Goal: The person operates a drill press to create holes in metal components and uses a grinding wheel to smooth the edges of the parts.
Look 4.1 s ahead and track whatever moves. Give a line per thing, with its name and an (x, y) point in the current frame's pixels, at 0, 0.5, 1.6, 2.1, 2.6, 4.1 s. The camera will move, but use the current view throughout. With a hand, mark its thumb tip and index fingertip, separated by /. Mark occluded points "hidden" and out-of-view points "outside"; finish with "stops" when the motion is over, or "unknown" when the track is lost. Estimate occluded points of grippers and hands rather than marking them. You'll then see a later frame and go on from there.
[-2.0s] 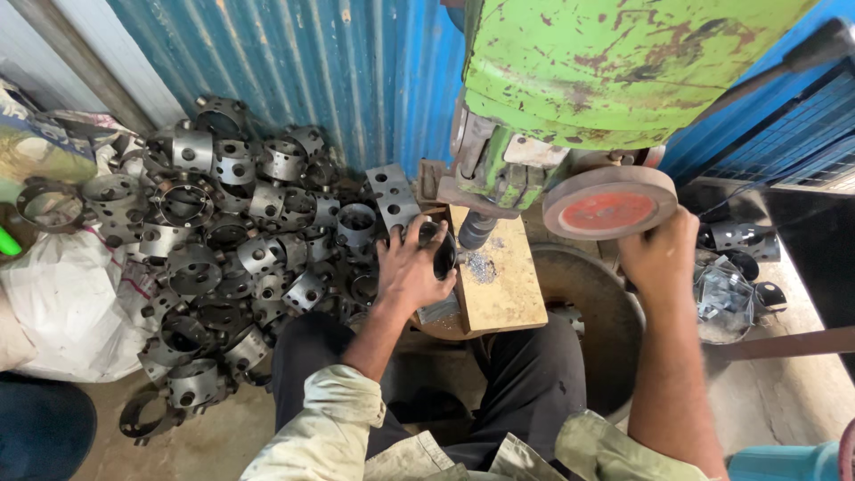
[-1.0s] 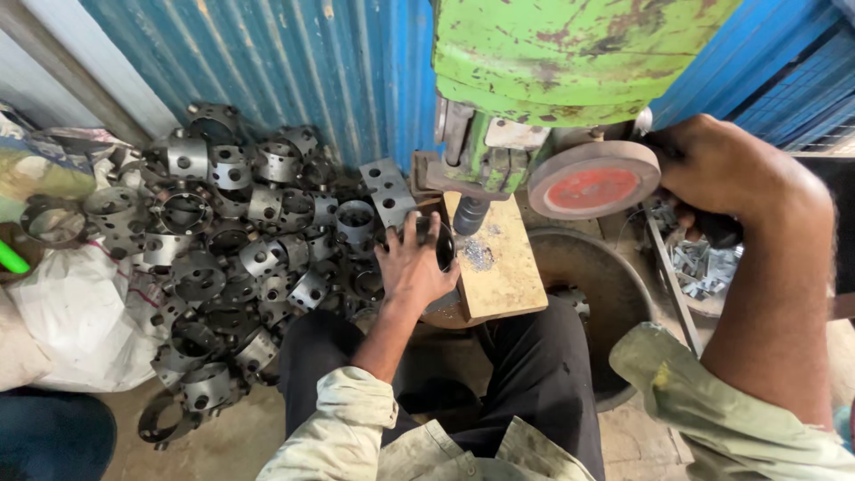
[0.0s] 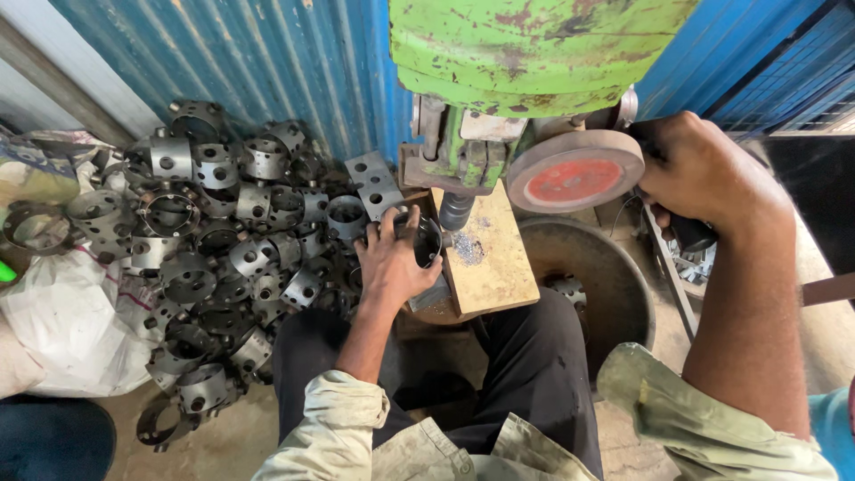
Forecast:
right hand: (624, 161)/(644, 156) (610, 164)/(623, 155) (587, 188)/(595, 186) (591, 186)/(594, 180) stops

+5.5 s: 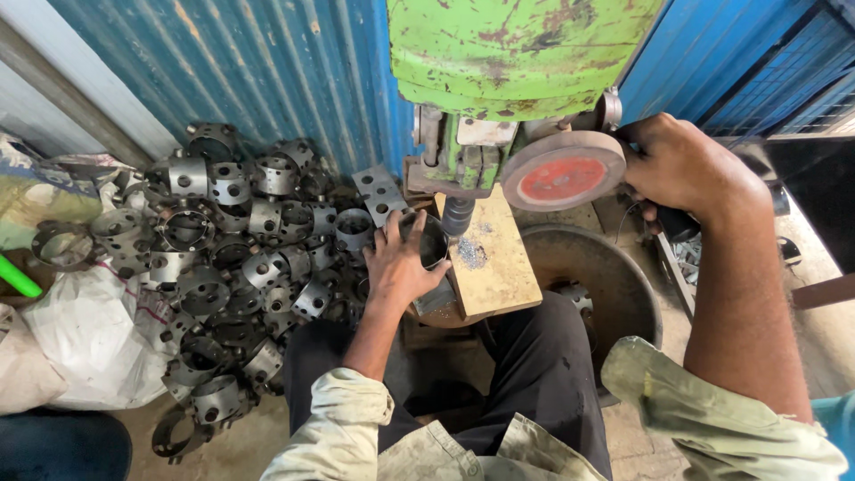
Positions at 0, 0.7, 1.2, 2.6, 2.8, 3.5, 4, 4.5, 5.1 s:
drill press feed lever with black knobs: (615, 123) (619, 124) (613, 124) (616, 123) (614, 125) (607, 116) (604, 114) stops
left hand: (447, 268)/(421, 211) (443, 265)/(424, 214) (440, 266)/(420, 214) (439, 271)/(423, 217) (441, 271)/(423, 216) (440, 266)/(424, 215) (431, 244)/(422, 214) (439, 271)/(416, 213) (435, 268)/(419, 211)
right hand: (606, 162)/(617, 156) (609, 163)/(611, 156) (600, 184)/(606, 170) (596, 188)/(604, 169) (593, 186)/(590, 173) (591, 173)/(594, 153) (593, 175)/(593, 152) (589, 173)/(593, 147) (586, 168)/(581, 143)

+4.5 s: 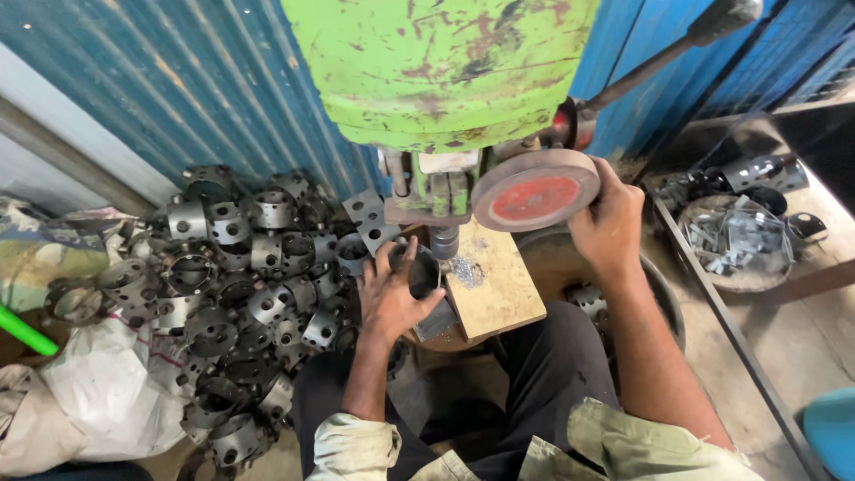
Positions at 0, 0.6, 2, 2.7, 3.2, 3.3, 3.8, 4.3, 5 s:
perforated steel ring with studs: (414, 270) (413, 268) (243, 265) stops
perforated steel ring with studs: hidden hidden (506, 369) hidden hidden hidden (533, 388) (373, 281) (404, 289)
drill press feed lever with black knobs: (577, 123) (577, 126) (636, 43) hidden hidden hidden (683, 98) (571, 110) (572, 117)
left hand: (440, 295)/(412, 239) (436, 293)/(415, 237) (510, 378)/(517, 362) (581, 323)/(578, 303) (584, 337)/(578, 323) (581, 336)/(577, 324) (544, 396)/(556, 389) (411, 301)/(414, 279) (363, 287)/(358, 270)
right hand: (574, 189)/(576, 162) (571, 184)/(564, 160) (643, 62)/(677, 60) (745, 119)/(763, 113) (546, 180)/(547, 178) (546, 167)/(545, 168) (676, 142)/(702, 144) (602, 141)/(613, 143) (594, 145)/(606, 158)

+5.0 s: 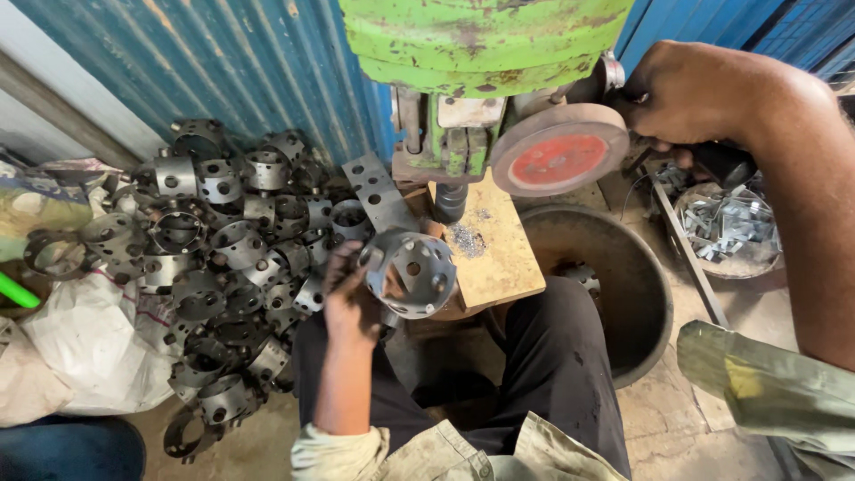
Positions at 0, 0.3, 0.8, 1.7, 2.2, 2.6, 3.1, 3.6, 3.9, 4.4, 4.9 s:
perforated steel ring with studs: (410, 274) (426, 283) (418, 260) (419, 241) stops
drill press feed lever with black knobs: (611, 87) (608, 82) (613, 84) (624, 91) (620, 95) (620, 101) (620, 105) (619, 93) (606, 98) (616, 100) (618, 94)
left hand: (365, 270)/(360, 252) (392, 256)/(400, 255) (448, 281)/(418, 222) (440, 265)/(421, 211) stops
right hand: (634, 120)/(646, 135) (639, 122)/(655, 136) (640, 125)/(656, 143) (625, 145)/(654, 136) (603, 149)/(636, 135) (607, 154)/(641, 145) (587, 171)/(592, 163) (610, 100)/(618, 44) (593, 94)/(589, 72) (611, 93)/(620, 49) (605, 91)/(607, 76)

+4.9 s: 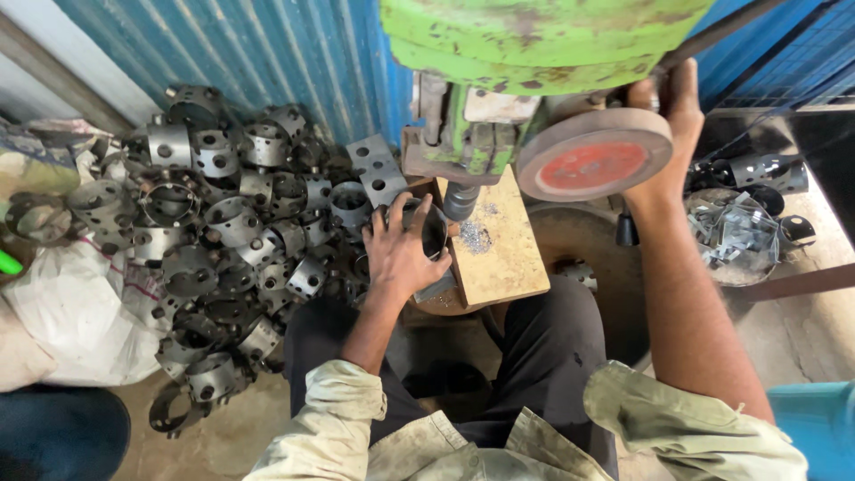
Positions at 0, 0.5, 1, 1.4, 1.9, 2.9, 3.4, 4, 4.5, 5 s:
drill press feed lever with black knobs: (655, 86) (641, 77) (638, 75) (644, 76) (644, 77) (640, 76) (642, 68) (648, 75) stops
left hand: (444, 255)/(427, 196) (440, 258)/(430, 194) (438, 256)/(430, 195) (439, 257)/(430, 196) (437, 254)/(431, 196) (439, 254)/(432, 195) (442, 247)/(391, 195) (449, 256)/(411, 192) stops
right hand: (644, 81)/(643, 66) (605, 101)/(638, 71) (616, 92)/(640, 54) (631, 82)/(648, 45) (632, 81)/(651, 42) (619, 87)/(633, 61) (628, 71)/(631, 84) (637, 76)/(640, 84) (634, 74)/(646, 62) (637, 72)/(639, 60)

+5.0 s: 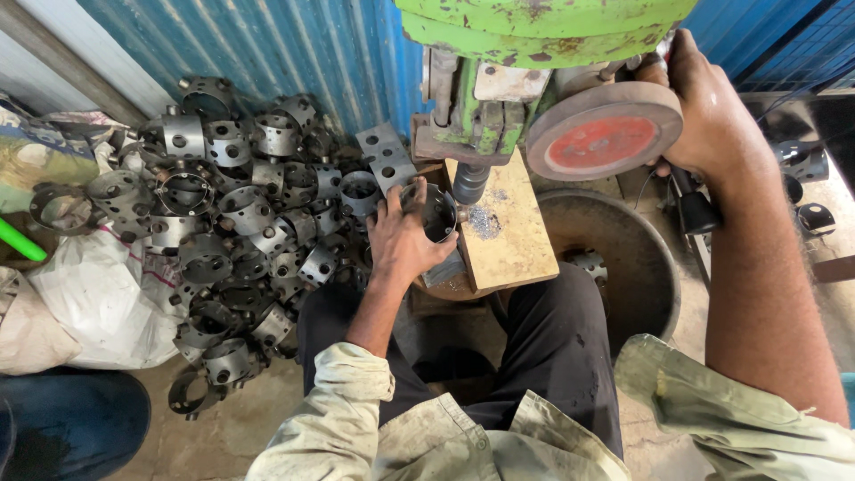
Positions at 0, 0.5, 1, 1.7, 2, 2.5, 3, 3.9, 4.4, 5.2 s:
right hand: (642, 52)/(646, 41) (644, 53)/(648, 46) (595, 96)/(635, 67) (648, 69)/(651, 57) (599, 118)/(640, 58) (608, 102)/(611, 79) (638, 105)/(648, 82) (630, 82)/(639, 53) (610, 86)/(636, 90) (594, 94)/(637, 37)

